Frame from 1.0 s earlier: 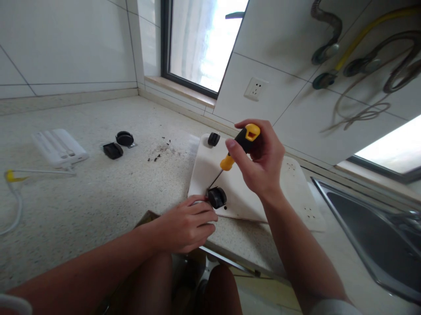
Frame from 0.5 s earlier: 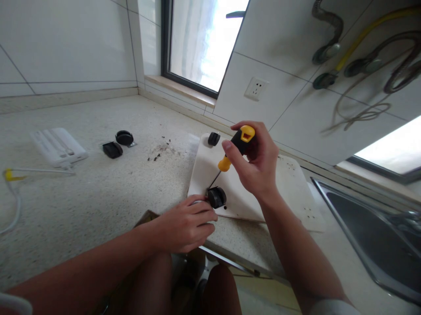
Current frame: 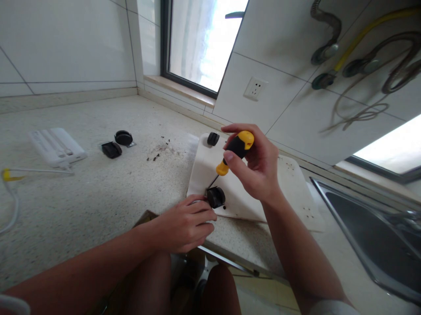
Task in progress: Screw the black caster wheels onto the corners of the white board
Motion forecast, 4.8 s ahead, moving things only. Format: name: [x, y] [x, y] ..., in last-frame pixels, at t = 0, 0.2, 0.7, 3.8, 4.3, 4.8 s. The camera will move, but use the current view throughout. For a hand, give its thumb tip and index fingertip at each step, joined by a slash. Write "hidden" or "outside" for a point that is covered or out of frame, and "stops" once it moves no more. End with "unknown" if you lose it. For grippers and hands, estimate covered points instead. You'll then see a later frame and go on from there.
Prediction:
yellow and black screwdriver: [230, 157] [231, 161] [227, 158] hidden hidden [281, 182]
right hand: [221, 153]/[223, 130] [221, 151]/[226, 128] [228, 151]/[220, 121] unknown

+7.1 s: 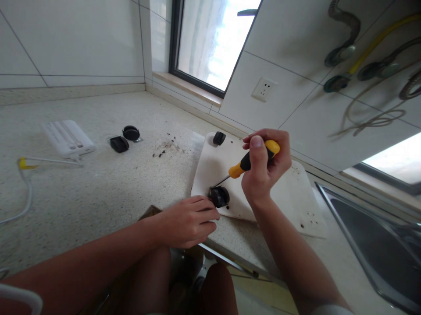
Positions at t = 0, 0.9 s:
right hand: [256, 138]/[251, 139] [251, 154]/[250, 133]

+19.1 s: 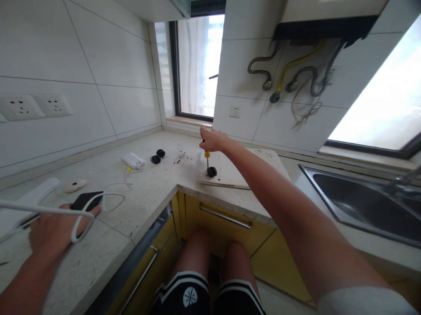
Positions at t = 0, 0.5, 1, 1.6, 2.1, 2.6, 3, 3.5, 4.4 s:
yellow and black screwdriver: [207, 151] [209, 152] [211, 151] [214, 152] [212, 151] [214, 149] [210, 148] [209, 149] [220, 147]
right hand: [202, 144]/[201, 135] [205, 146]/[206, 131] [209, 149]/[207, 135] [206, 146]/[212, 139] [206, 147]/[208, 137] [202, 145]/[210, 140] [204, 148]/[205, 140] [206, 146]/[206, 138] [217, 137]/[219, 134]

